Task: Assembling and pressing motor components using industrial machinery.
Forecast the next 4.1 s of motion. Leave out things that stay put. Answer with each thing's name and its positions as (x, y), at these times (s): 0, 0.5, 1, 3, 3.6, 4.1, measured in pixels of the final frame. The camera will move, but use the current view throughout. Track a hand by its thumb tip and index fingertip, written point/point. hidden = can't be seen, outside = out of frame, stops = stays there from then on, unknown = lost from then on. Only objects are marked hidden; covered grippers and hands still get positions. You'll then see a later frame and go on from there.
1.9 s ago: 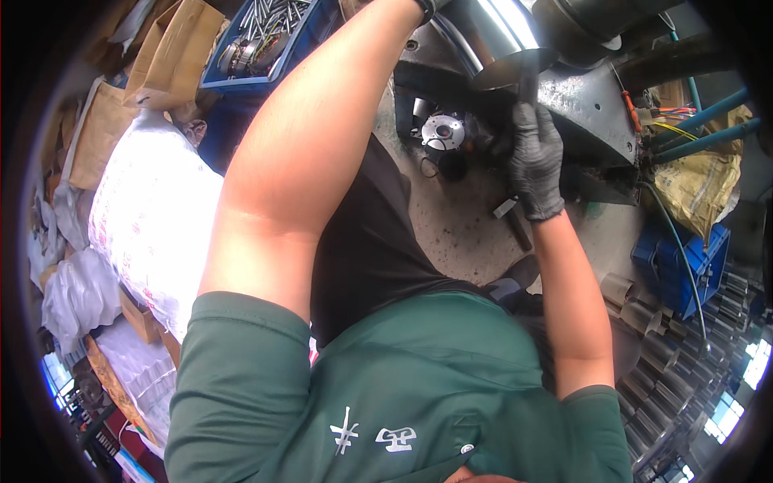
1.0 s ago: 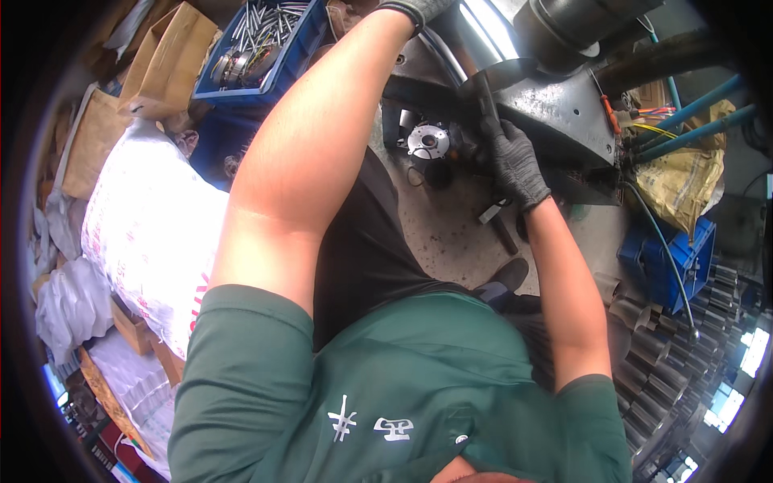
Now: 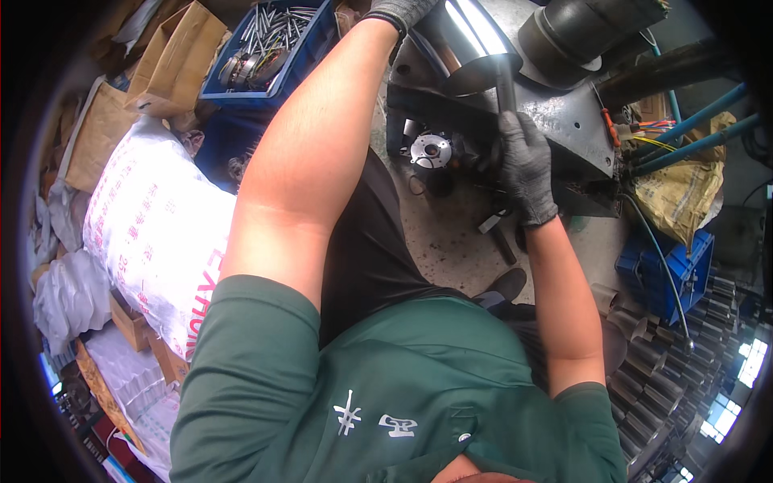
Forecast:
dark metal hand file: (506, 92) (475, 110) (481, 122) hidden hidden hidden
long metal press lever: (665, 261) (665, 261) (665, 261) (665, 261) (704, 272) (694, 279)
right hand: (492, 117)/(484, 129) (484, 125)/(482, 135) (484, 148)/(483, 154) (741, 240)/(749, 230) (727, 244)/(728, 239) (707, 277)/(714, 267)

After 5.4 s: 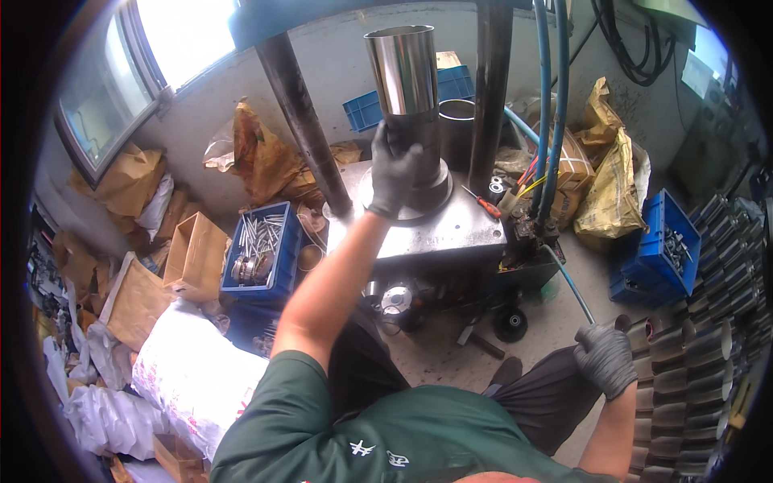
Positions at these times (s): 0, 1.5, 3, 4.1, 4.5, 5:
left hand: (420, 148)/(389, 122) (423, 180)/(394, 153) stops
right hand: (585, 347)/(585, 342) (590, 339)/(597, 339) (587, 346)/(587, 340) (586, 344)/(595, 344) (588, 344)/(595, 343) (601, 331)/(595, 317)

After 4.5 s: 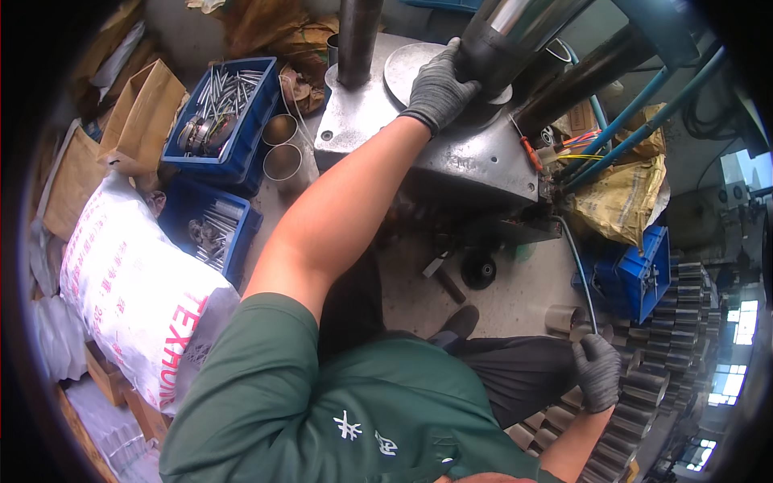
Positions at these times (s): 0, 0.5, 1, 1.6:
right hand: (577, 345)/(583, 346) (596, 341)/(595, 324) (594, 344)/(591, 331) (596, 343)/(593, 331)

